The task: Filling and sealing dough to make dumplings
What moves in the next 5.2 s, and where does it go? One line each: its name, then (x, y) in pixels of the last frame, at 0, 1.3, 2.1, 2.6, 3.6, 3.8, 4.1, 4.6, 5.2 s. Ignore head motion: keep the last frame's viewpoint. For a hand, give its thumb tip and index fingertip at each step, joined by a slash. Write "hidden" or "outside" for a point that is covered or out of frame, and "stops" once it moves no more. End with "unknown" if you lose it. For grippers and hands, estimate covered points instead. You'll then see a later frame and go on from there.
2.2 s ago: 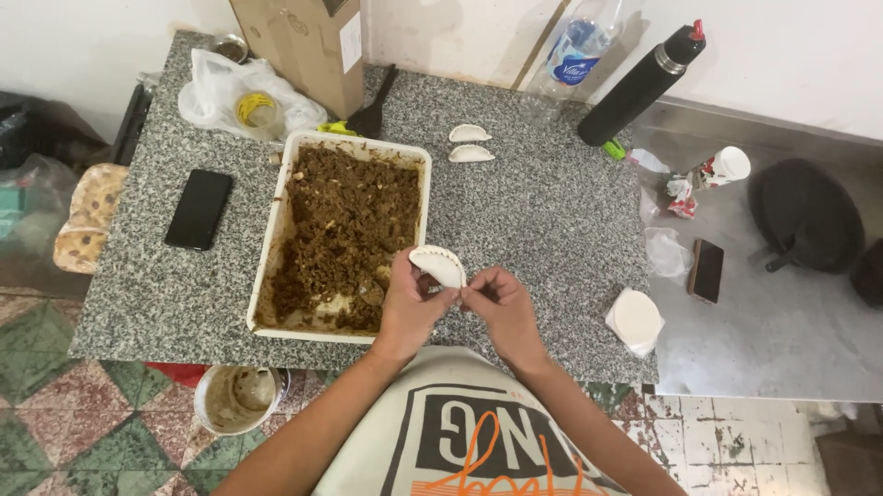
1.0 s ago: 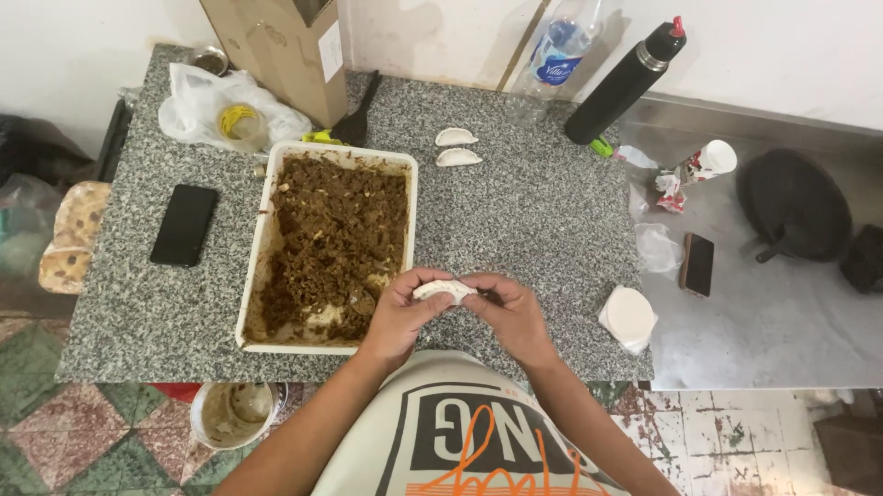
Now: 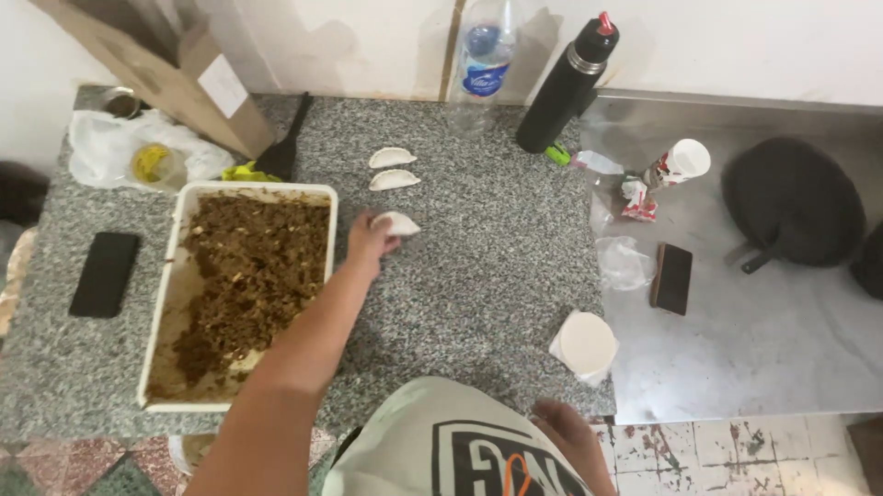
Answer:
crimped white dumpling: (396, 223) (395, 204) stops
stack of dough discs: (585, 344) (579, 342) (451, 333) (445, 352) (547, 349) (567, 361) (557, 366) (555, 355) (555, 355)
single dough wrapper: hidden hidden hidden hidden hidden hidden hidden (688, 346) (755, 461)
clear plastic separator sheet: hidden hidden hidden hidden hidden hidden hidden (631, 326) (631, 270)
left hand: (388, 218)/(382, 216) (421, 390)/(427, 375) (425, 375)/(431, 363) (425, 376)/(418, 371) (544, 335)/(553, 327) (583, 345)/(589, 337) (617, 353)/(609, 345) (598, 327)/(597, 324) (605, 268)/(626, 253)
right hand: (534, 421)/(535, 409) (581, 348)/(603, 306) (467, 317)/(458, 310) (497, 332)/(444, 329) (583, 346)/(591, 319) (624, 331)/(575, 316) (621, 323)/(582, 321) (715, 362)/(716, 345) (778, 480)/(782, 470)

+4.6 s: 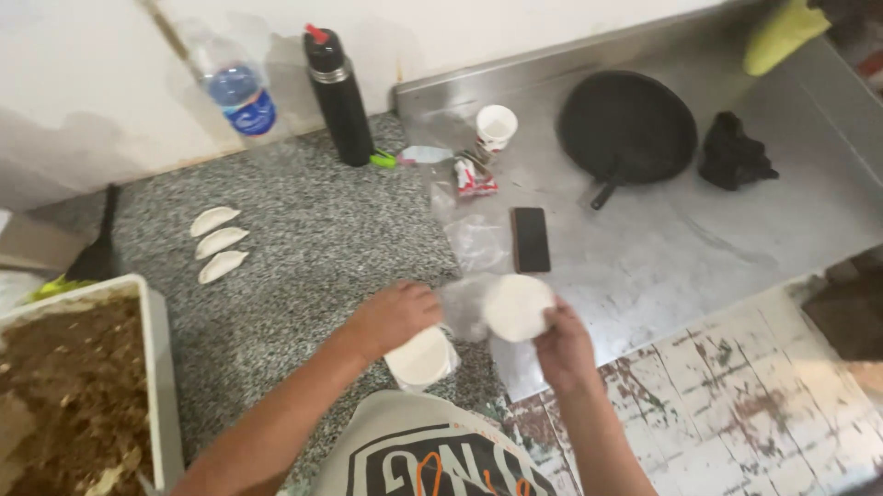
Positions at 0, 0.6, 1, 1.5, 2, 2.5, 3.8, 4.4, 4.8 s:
single dough wrapper: (519, 307) (623, 395) (402, 345) outside outside outside outside outside outside
clear plastic separator sheet: (466, 306) (482, 245) (477, 239) stops
metal spoon: (146, 475) (146, 475) (146, 475) (146, 475) (118, 468) (57, 483) (36, 492) (134, 475) (78, 458)
left hand: (433, 318)/(432, 316) (453, 253)/(470, 231) (409, 305)/(425, 290) outside/(115, 485) outside outside outside outside outside
right hand: (544, 314)/(545, 296) (642, 407)/(649, 395) (427, 337)/(420, 321) (163, 446)/(160, 418) (134, 478)/(153, 459) (98, 468)/(59, 474) outside/(72, 449) (139, 479)/(155, 473) (112, 447)/(87, 449)

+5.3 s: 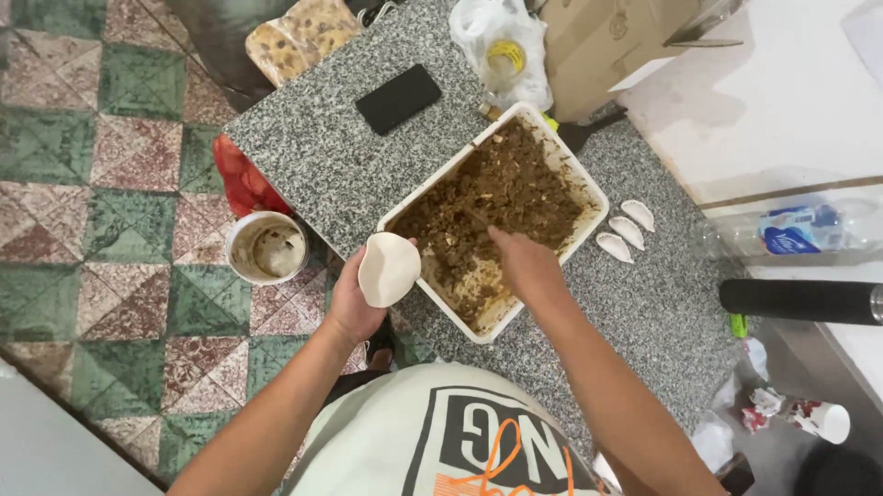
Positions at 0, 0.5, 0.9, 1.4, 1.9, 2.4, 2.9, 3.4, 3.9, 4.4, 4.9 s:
single dough wrapper: (389, 269) (356, 269) (366, 269) (372, 263) (388, 265) (395, 267) (396, 267) (397, 269) (363, 264) (350, 266) (431, 230)
metal spoon: (480, 220) (431, 238) (439, 231) (454, 259) (484, 268) (476, 280) (490, 303) (485, 317) (465, 294) (442, 271) (494, 249)
left hand: (365, 240)/(396, 234) (328, 243)/(359, 231) (336, 248)/(371, 232) (343, 239)/(376, 223) (360, 242)/(393, 228) (369, 245)/(402, 231) (371, 244)/(404, 232) (372, 245)/(405, 232) (335, 239)/(366, 227) (321, 241)/(351, 226) (405, 203)/(432, 198)
right hand: (512, 266)/(490, 239) (462, 270)/(438, 245) (467, 260)/(451, 241) (475, 290)/(456, 262) (507, 294)/(481, 279) (512, 290)/(488, 287) (510, 307)/(494, 307) (505, 328)/(495, 325) (465, 300)/(459, 292) (444, 276)/(434, 264) (497, 260)/(489, 240)

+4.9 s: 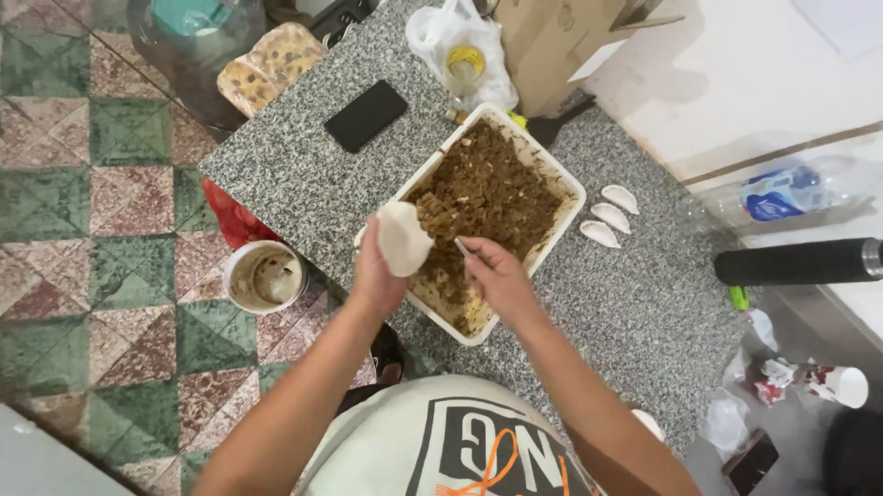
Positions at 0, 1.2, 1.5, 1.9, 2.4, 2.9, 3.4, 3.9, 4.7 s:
single dough wrapper: (403, 238) (443, 217) (444, 216) (444, 216) (376, 220) (371, 255) (367, 255) (409, 239) (421, 236)
metal spoon: (462, 249) (460, 213) (473, 225) (484, 236) (477, 289) (466, 295) (474, 298) (418, 254) (436, 237)
left hand: (373, 215)/(401, 207) (411, 188)/(449, 186) (408, 192)/(446, 189) (411, 187)/(452, 185) (334, 197)/(379, 183) (331, 235)/(371, 219) (328, 234)/(369, 218) (367, 215)/(412, 200) (385, 207)/(429, 199)
right hand: (471, 260)/(462, 241) (480, 261)/(468, 229) (493, 263)/(478, 234) (494, 272)/(487, 240) (493, 298)/(480, 291) (489, 309)/(491, 314) (490, 306)/(484, 313) (454, 285)/(438, 262) (476, 275)/(450, 246)

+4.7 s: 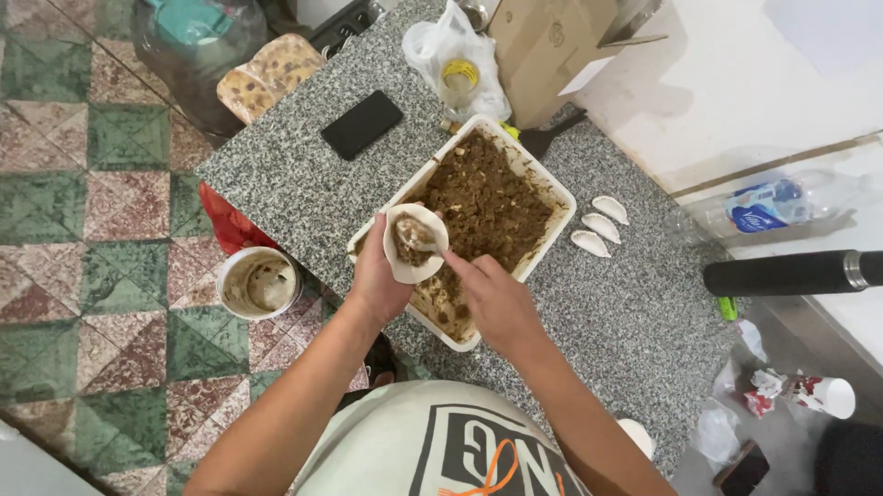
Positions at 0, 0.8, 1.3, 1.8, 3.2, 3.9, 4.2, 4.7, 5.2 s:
single dough wrapper: (415, 242) (408, 237) (405, 237) (394, 238) (475, 286) (621, 347) (647, 378) (665, 430) (681, 455)
metal spoon: (429, 244) (432, 252) (426, 262) (435, 265) hidden (472, 290) stops
left hand: (380, 214)/(424, 206) (372, 213)/(412, 203) (367, 218)/(406, 206) (359, 218)/(398, 205) (474, 255)/(473, 249) (618, 365)/(624, 335) (637, 386)/(651, 365) (669, 425)/(676, 413) (677, 444)/(685, 435)
right hand: (469, 282)/(443, 253) (471, 298)/(451, 272) (470, 301)/(446, 277) (481, 295)/(456, 274) (499, 286)/(496, 292) (608, 353)/(600, 336) (648, 381)/(633, 360) (691, 437)/(682, 417) (711, 459)/(703, 454)

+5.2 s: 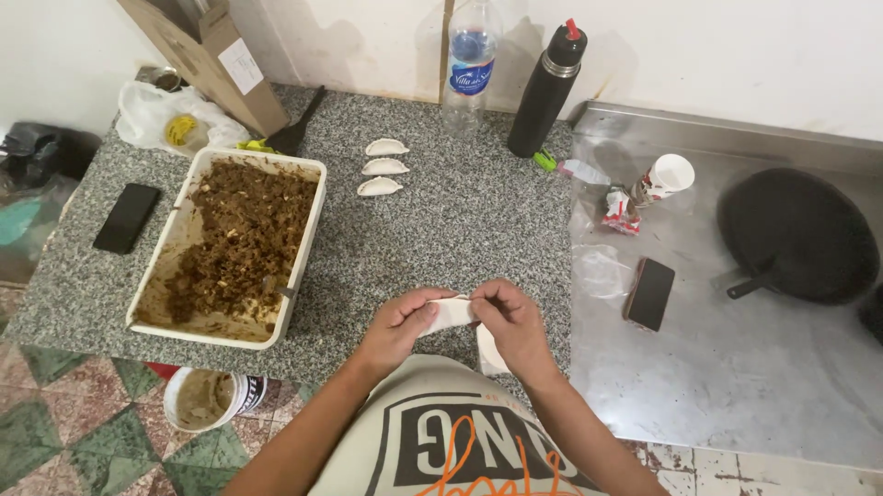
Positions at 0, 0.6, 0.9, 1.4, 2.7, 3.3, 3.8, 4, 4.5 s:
single dough wrapper: (448, 313) (453, 320) (450, 321) (451, 320) (448, 316) (437, 317) (393, 300) (375, 314) (329, 318)
left hand: (435, 306)/(451, 294) (439, 312)/(448, 304) (444, 311)/(450, 304) (439, 310)/(440, 302) (425, 306)/(428, 300) (423, 309)/(423, 300) (380, 293)/(379, 277) (365, 297)/(366, 292) (330, 294)/(328, 291)
right hand: (473, 300)/(471, 300) (469, 307)/(461, 308) (461, 315)/(452, 298) (459, 316)/(452, 298) (473, 328)/(473, 298) (434, 329)/(430, 305) (399, 299)/(397, 292) (366, 304)/(367, 294) (324, 295)/(323, 289)

